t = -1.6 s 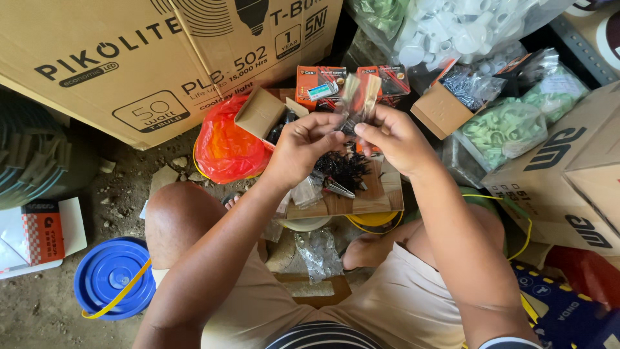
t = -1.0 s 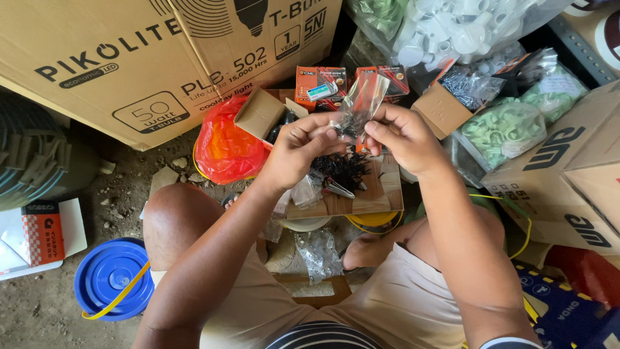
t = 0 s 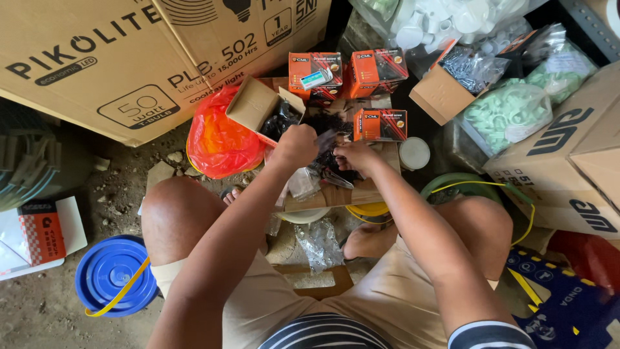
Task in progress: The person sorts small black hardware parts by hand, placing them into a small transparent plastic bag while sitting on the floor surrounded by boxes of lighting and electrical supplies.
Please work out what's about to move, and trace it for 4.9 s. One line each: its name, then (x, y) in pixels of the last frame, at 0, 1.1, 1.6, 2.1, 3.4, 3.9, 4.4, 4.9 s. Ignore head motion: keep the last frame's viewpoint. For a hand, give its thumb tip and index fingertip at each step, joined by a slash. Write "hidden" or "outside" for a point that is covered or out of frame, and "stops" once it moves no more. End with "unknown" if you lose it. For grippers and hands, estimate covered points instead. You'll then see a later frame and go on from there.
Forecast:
small transparent plastic bag: (326, 145) (327, 128) (331, 140) (337, 140) (341, 144) (339, 136) (332, 140) (333, 140)
left hand: (312, 141)/(309, 149) (333, 128)/(320, 109) (333, 131)/(330, 129) (337, 138)/(331, 136) (341, 135)/(340, 132) (361, 165)/(333, 104) (345, 144)/(331, 135) (357, 156)/(339, 138)
right hand: (332, 150)/(334, 153) (338, 122)/(337, 119) (384, 125)/(368, 115) (371, 106)/(365, 102) (366, 131)/(355, 130) (358, 126)/(355, 124) (358, 133)/(341, 131) (348, 119)/(342, 113)

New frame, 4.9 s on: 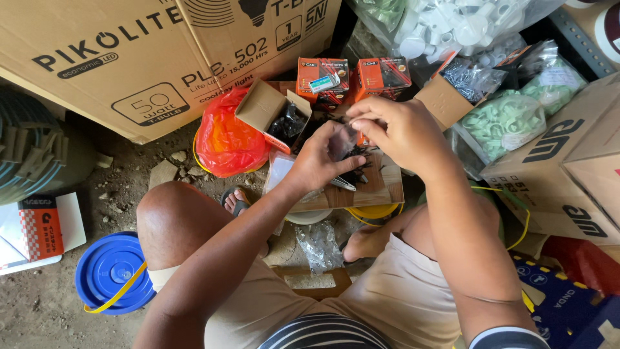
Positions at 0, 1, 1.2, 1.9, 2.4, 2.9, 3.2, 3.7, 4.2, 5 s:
small transparent plastic bag: (342, 142) (310, 138) (310, 137) (310, 132) (313, 132) (332, 136) (333, 134) (339, 148) stops
pinch of black screws: hidden hidden hidden hidden (345, 135) (370, 114) (364, 114) (360, 140) (361, 144) (344, 130)
left hand: (363, 158)/(346, 141) (306, 136)/(337, 118) (308, 138)/(338, 120) (316, 134)/(331, 119) (316, 131)/(329, 118) (330, 146)/(344, 135) (330, 147)/(345, 134) (339, 163)/(353, 151) (343, 166)/(356, 157) (339, 159)/(357, 147)
right hand: (358, 122)/(353, 115) (326, 161)/(330, 150) (326, 161)/(333, 147) (333, 153)/(335, 147) (346, 130)/(341, 128) (375, 112)/(368, 107) (370, 108)/(363, 105) (365, 142)/(363, 139) (361, 143)/(358, 142) (349, 133)/(346, 126)

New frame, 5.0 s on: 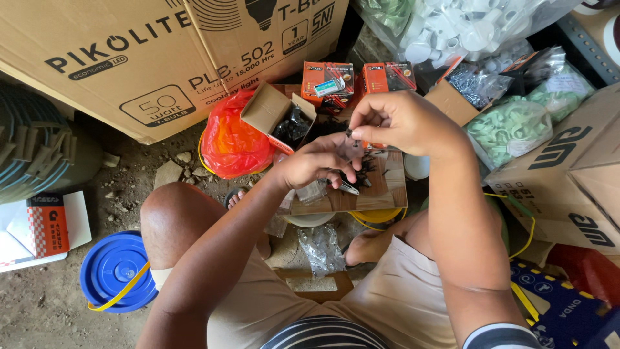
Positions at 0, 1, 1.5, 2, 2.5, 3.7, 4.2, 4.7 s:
small transparent plastic bag: (347, 151) (346, 137) (341, 130) (329, 134) (322, 132) (328, 135) (336, 143) (336, 145)
pinch of black screws: hidden hidden hidden hidden hidden (367, 102) (351, 109) (344, 111)
left hand: (345, 163)/(363, 151) (343, 161)/(368, 145) (341, 154)/(358, 142) (334, 147)/(349, 138) (309, 115)/(345, 130) (311, 108)/(348, 132) (324, 114)/(360, 143) (323, 113)/(362, 142)
right hand: (355, 137)/(353, 129) (357, 140)/(362, 137) (359, 115)/(354, 110) (337, 150)/(337, 152) (328, 161)/(330, 160) (373, 98)/(365, 91) (355, 108)/(347, 97) (349, 112)/(343, 103)

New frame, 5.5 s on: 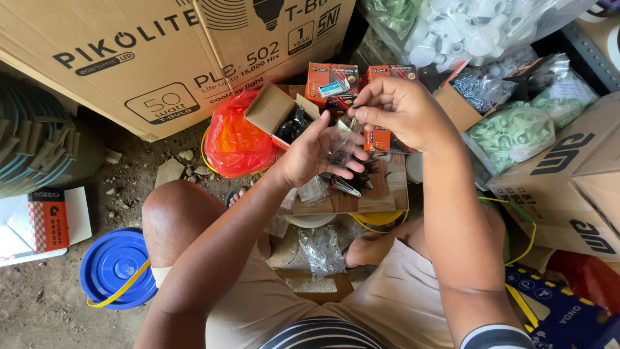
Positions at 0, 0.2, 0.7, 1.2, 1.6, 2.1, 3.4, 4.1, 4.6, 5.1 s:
small transparent plastic bag: (343, 142) (343, 142) (341, 143) (342, 143) (339, 134) (334, 126) (325, 130) (321, 132) (333, 143) (345, 154)
pinch of black screws: hidden hidden hidden hidden hidden hidden hidden (358, 119) (371, 115) (366, 124)
left hand: (326, 112)/(366, 140) (325, 111)/(366, 141) (326, 112)/(367, 143) (326, 112)/(366, 142) (338, 132)/(362, 127) (340, 147)/(356, 117) (307, 101)/(353, 118) (301, 100)/(348, 120) (316, 111)/(358, 139) (329, 118)/(367, 149)
right hand: (357, 113)/(355, 102) (360, 113)/(359, 101) (351, 120)/(352, 116) (354, 117)/(345, 115) (360, 107)/(354, 107) (333, 130)/(337, 126) (336, 143)/(335, 143) (370, 108)/(353, 105) (382, 117)/(365, 105) (371, 123)/(352, 115)

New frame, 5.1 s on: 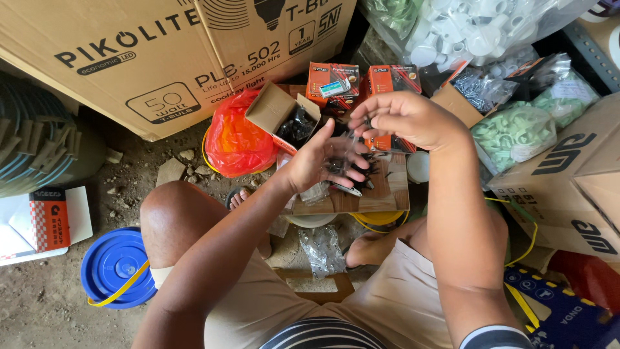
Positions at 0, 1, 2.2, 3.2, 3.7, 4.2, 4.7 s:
small transparent plastic bag: (345, 154) (350, 154) (351, 156) (344, 145) (344, 140) (339, 135) (336, 135)
left hand: (330, 119)/(367, 149) (352, 133)/(373, 149) (341, 125)/(378, 153) (327, 111)/(364, 137) (338, 118)/(354, 132) (331, 114)/(349, 127) (322, 112)/(347, 126)
right hand: (371, 123)/(353, 115) (371, 122)/(362, 114) (368, 130)/(358, 113) (361, 145)/(363, 146) (362, 141)/(363, 136) (351, 144)/(353, 140) (331, 168)/(341, 161)

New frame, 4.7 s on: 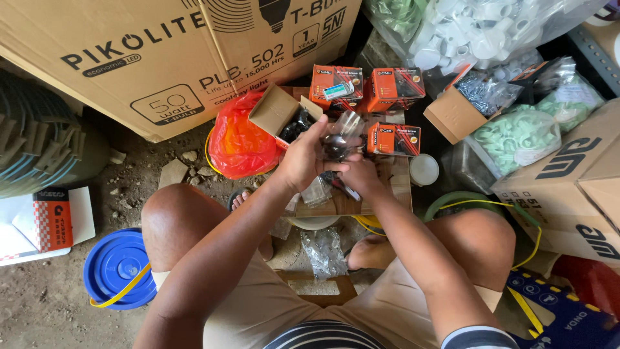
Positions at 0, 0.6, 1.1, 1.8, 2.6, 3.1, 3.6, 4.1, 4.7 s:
right hand: (334, 170)/(345, 163) (349, 156)/(343, 156) (345, 162)/(346, 159) (369, 112)/(366, 100) (338, 162)/(338, 157) (338, 150)/(339, 143) (359, 128)/(360, 123) (351, 146)/(352, 143) (371, 112)/(367, 105)

